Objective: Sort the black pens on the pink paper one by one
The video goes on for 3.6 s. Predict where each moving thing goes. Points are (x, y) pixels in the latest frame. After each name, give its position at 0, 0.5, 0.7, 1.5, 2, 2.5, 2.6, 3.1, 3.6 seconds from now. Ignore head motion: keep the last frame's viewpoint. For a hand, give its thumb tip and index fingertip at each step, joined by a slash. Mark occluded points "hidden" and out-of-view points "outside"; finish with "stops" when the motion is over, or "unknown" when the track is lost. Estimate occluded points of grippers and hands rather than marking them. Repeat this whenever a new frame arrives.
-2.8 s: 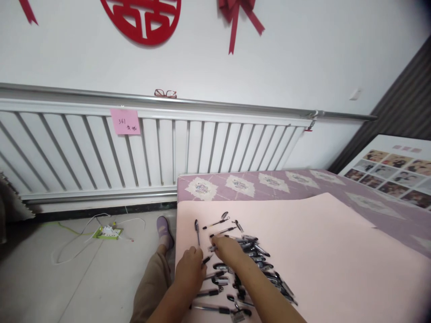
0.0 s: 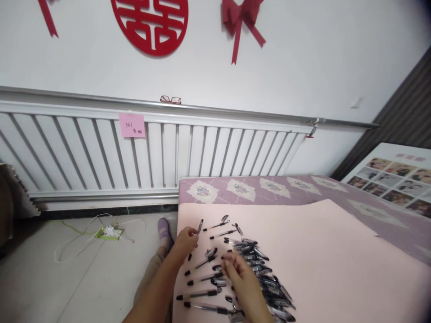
black gel pen: (196, 239) (233, 316) (238, 319) outside outside (225, 297) (228, 302) (223, 297) (229, 303)
clear and black pen cap: hidden (245, 293) (249, 299) outside (286, 319) hidden hidden hidden outside
left hand: (199, 236)/(199, 235) (232, 320)/(227, 316) outside outside (240, 318)/(241, 318) (233, 304)/(232, 297) (235, 307)/(234, 302) (235, 301)/(227, 301) (235, 303)/(234, 298)
right hand: (226, 257)/(222, 258) (237, 290)/(229, 290) (245, 298)/(234, 293) (262, 322)/(255, 322) (275, 312)/(269, 305) outside outside outside/(224, 320) (245, 321)/outside

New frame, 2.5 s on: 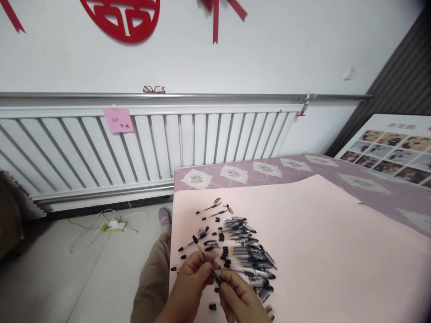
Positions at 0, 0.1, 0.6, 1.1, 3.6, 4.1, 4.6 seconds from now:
black gel pen: (207, 259) (209, 263) (205, 260) (209, 263) (189, 260) (198, 266) (207, 259)
clear and black pen cap: hidden hidden hidden (225, 306) hidden (229, 303) (244, 299)
left hand: (212, 263)/(214, 259) (213, 265)/(214, 262) (214, 261)/(209, 262) (212, 261)/(213, 259) (179, 222)/(182, 232) (183, 231)/(190, 236) (216, 260)/(216, 251)
right hand: (220, 278)/(215, 281) (221, 277)/(212, 289) (212, 281)/(207, 278) (222, 275)/(206, 290) unknown

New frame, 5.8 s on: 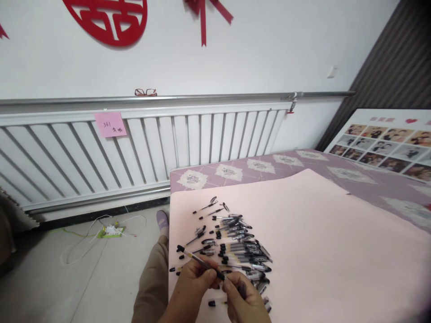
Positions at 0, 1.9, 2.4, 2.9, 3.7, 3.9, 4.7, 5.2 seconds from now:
black gel pen: (201, 262) hidden outside outside (195, 320) stops
clear and black pen cap: (242, 291) hidden outside outside (235, 322) outside outside outside
left hand: (218, 271)/(215, 266) (188, 302)/(184, 268) outside outside (208, 314)/(213, 317) (209, 314)/(214, 316) (209, 315)/(213, 319) (210, 318)/(215, 317)

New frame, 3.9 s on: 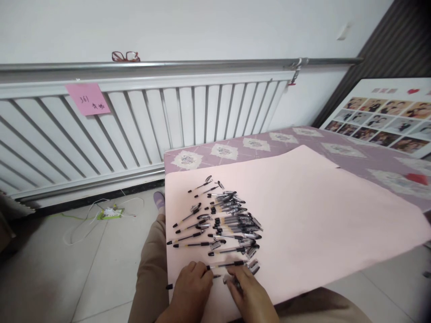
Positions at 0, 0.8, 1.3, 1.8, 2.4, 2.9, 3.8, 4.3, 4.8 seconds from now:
black gel pen: (193, 282) (194, 281) (193, 282) (194, 282) (194, 282) (194, 282) (210, 274) stops
clear and black pen cap: (236, 284) (232, 281) (235, 281) (243, 283) (226, 282) stops
left hand: (206, 275)/(211, 277) (206, 276)/(209, 280) (207, 279)/(211, 278) (207, 279)/(212, 278) (206, 280)/(211, 279) (206, 279)/(211, 279) (183, 288)/(183, 288) unknown
right hand: (232, 279)/(225, 272) (230, 275)/(224, 273) (232, 276)/(225, 272) (240, 278)/(236, 277) (233, 286)/(226, 286) (233, 283)/(225, 276) (265, 280)/(263, 281) (259, 280)/(256, 286) (247, 273)/(243, 278)

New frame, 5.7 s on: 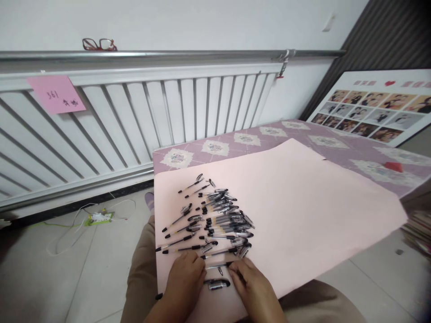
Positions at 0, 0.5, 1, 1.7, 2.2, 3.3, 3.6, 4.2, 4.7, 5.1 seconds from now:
black gel pen: (187, 288) (187, 288) (183, 288) (181, 289) (181, 291) (177, 292) (171, 292) (167, 294) (168, 309) (165, 308)
small metal pen tip cone: (220, 271) (220, 271) (221, 271) hidden hidden hidden hidden hidden (225, 276) (218, 288)
left hand: (200, 268)/(203, 271) (201, 273)/(205, 277) (197, 281)/(202, 283) (198, 282)/(202, 284) (198, 283)/(203, 284) (195, 281)/(202, 284) (195, 281)/(201, 283) (194, 283)/(202, 284) (210, 294)/(208, 288) (213, 303)/(208, 291)
right hand: (232, 269)/(230, 276) (231, 276)/(224, 276) (227, 287)/(218, 280) (225, 288)/(216, 281) (223, 287)/(216, 282) (224, 264)/(225, 271) (223, 264)/(224, 271) (219, 268)/(221, 278) (225, 274)/(224, 272) (221, 285)/(217, 286)

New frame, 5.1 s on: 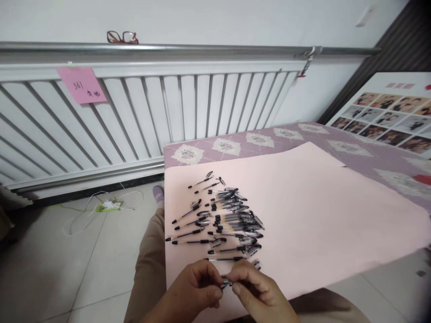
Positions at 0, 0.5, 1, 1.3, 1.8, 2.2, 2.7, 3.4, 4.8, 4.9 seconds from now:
black gel pen: (203, 287) (202, 286) (199, 286) (198, 286) (199, 288) (198, 287) (199, 287) (199, 285) (197, 252) (190, 247)
small metal pen tip cone: (229, 283) (222, 284) (223, 284) (223, 285) (225, 287) (223, 287) (226, 286) hidden (226, 259) (217, 252)
left hand: (225, 296)/(220, 284) (214, 293)/(217, 284) (212, 289)/(222, 274) (212, 287)/(222, 273) (213, 290)/(225, 273) (213, 287)/(224, 271) (213, 289)/(223, 268) (215, 285)/(225, 267) (200, 250)/(201, 250) (192, 244)/(193, 244)
right hand: (233, 280)/(229, 281) (227, 285)/(224, 288) (228, 286)/(227, 292) (227, 285)/(226, 292) (226, 282)/(226, 297) (227, 285)/(229, 296) (230, 281)/(229, 292) (225, 279)/(226, 294) (235, 268)/(233, 275) (233, 273)/(231, 277)

